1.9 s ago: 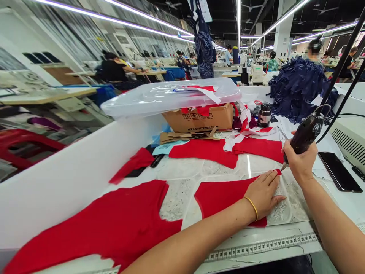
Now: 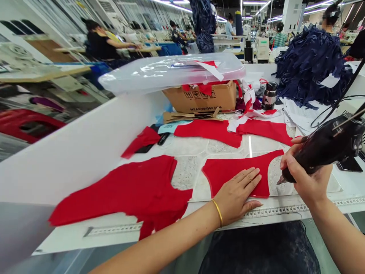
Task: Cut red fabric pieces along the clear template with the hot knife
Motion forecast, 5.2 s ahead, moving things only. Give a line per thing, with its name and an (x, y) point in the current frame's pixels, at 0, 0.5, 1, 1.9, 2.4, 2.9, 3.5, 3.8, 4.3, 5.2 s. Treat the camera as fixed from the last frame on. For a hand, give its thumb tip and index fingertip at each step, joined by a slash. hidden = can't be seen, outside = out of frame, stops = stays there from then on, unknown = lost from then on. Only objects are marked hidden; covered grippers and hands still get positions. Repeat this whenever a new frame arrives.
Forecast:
black hot knife: (324, 148) (318, 160) (315, 164) (234, 160) (227, 161) (233, 163) (246, 166) (256, 166) (264, 167) (288, 172)
left hand: (262, 205)/(263, 177) (265, 206)/(263, 176) (243, 190)/(253, 172) (206, 192)/(225, 178) (206, 194)/(225, 181) (204, 194)/(222, 181) (205, 194)/(224, 184) (212, 198)/(231, 191) (211, 198)/(230, 191) (203, 193)/(224, 181)
right hand: (285, 154)/(292, 145) (278, 166)/(286, 156) (278, 166)/(289, 156) (202, 171)/(215, 157) (196, 171)/(208, 157) (204, 171)/(215, 158) (219, 170)/(228, 160) (232, 167)/(242, 157) (237, 169)/(247, 160) (261, 169)/(271, 163)

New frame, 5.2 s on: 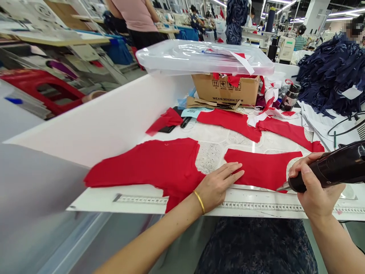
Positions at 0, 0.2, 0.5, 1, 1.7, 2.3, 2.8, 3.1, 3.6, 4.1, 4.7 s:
black hot knife: (331, 168) (328, 167) (295, 138) (259, 111) (251, 109) (249, 117) (254, 122) (254, 125) (264, 138) (271, 133) (271, 116)
left hand: (224, 179)/(247, 171) (226, 181)/(246, 172) (250, 193)/(247, 171) (249, 191)/(242, 165) (253, 192)/(244, 164) (254, 194)/(246, 168) (252, 200)/(247, 175) (242, 200)/(241, 183) (231, 196)/(237, 187) (233, 194)/(240, 186) (243, 171)/(244, 164)
right hand: (301, 162)/(310, 159) (304, 159)/(314, 152) (274, 134)/(285, 130) (237, 114)/(246, 111) (228, 116)/(235, 111) (224, 123)/(233, 116) (227, 129)/(236, 121) (228, 132)/(236, 127) (237, 143)/(243, 136) (245, 135)/(252, 127) (245, 121)/(253, 117)

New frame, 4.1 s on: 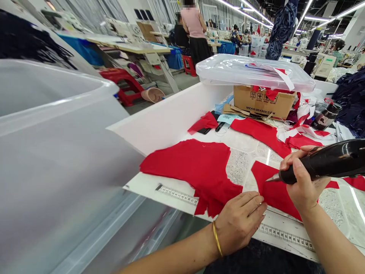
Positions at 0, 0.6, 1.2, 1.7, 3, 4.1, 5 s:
black hot knife: (326, 162) (319, 141) (333, 146) (355, 155) outside outside outside
red fabric piece: (281, 193) (281, 193) (281, 193) (281, 193) (281, 193) (281, 193) (295, 198)
left hand: (263, 213)/(269, 206) (271, 188)/(272, 181) (277, 190)/(278, 189) (298, 203)/(299, 194) (308, 207)/(315, 200) (303, 207)/(314, 202) (272, 183)/(271, 186)
right hand: (292, 157)/(301, 150) (288, 140)/(296, 137) (302, 143)/(309, 142) (323, 149)/(331, 149) (350, 155)/(360, 154) outside outside

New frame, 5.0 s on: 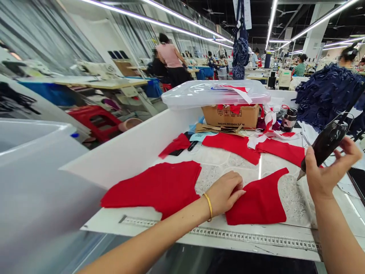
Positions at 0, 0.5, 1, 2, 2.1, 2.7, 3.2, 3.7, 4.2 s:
black hot knife: (327, 142) (318, 153) stops
red fabric piece: (258, 200) (227, 225) (168, 205) (163, 190) (172, 190) (155, 185) stops
red fabric piece: (282, 151) (282, 151) (282, 151) (282, 151) (282, 151) (275, 148) (284, 153) (278, 178) (267, 188)
left hand: (241, 191)/(238, 194) (214, 227)/(205, 232) (154, 191)/(162, 188) (146, 181)/(163, 174) (168, 176)/(181, 172) (261, 151)/(260, 147) (259, 150)/(257, 153) (246, 190)/(245, 196) (234, 210)/(240, 199)
right hand: (307, 150)/(338, 139) (252, 177)/(246, 168) (234, 164)/(237, 166) (248, 209)/(250, 212) (252, 206)/(254, 211) (258, 209)/(257, 217) (260, 208)/(259, 216) (268, 210)/(266, 216) (313, 208)/(310, 198)

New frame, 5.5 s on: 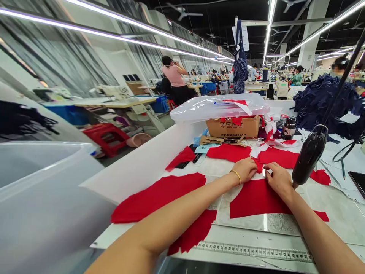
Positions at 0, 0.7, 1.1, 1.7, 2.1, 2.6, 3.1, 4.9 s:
black hot knife: (309, 156) (309, 156) (309, 156) (309, 156) (309, 156) (309, 156) (309, 156) outside
thin red fabric piece: (231, 153) (235, 155) (248, 173) (267, 193) (270, 195) (272, 195) (267, 193) (267, 193)
left hand: (255, 170)/(254, 173) (249, 168)/(248, 168) (232, 165)/(232, 171) (240, 197)/(244, 202) (247, 205)/(251, 209) (247, 208)/(255, 207) (256, 218)/(256, 205) outside/(325, 230)
right hand: (267, 170)/(262, 169) (264, 170)/(261, 173) (274, 194)/(271, 202) (319, 211)/(310, 209) (326, 212)/(320, 211) (329, 215)/(323, 214) (326, 206)/(327, 196) (336, 176)/(345, 173)

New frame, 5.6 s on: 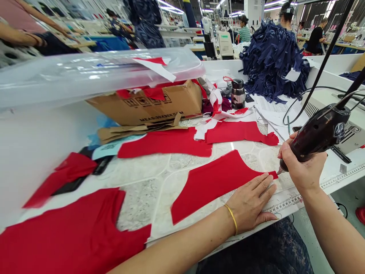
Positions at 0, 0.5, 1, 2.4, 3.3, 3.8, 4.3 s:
black hot knife: (317, 133) (302, 124) (251, 109) (228, 133) (71, 195) (54, 231) (43, 240)
left hand: (279, 223)/(275, 187) (248, 202)/(245, 175) (245, 194)/(239, 168) (240, 228)/(230, 189) (238, 223)/(234, 187) (242, 225)/(236, 190) (244, 225)/(235, 189)
right hand: (280, 143)/(289, 142) (271, 131)/(280, 126) (232, 117)/(240, 113) (214, 129)/(228, 123) (104, 193)/(124, 173) (112, 207)/(123, 187) (108, 210)/(124, 189)

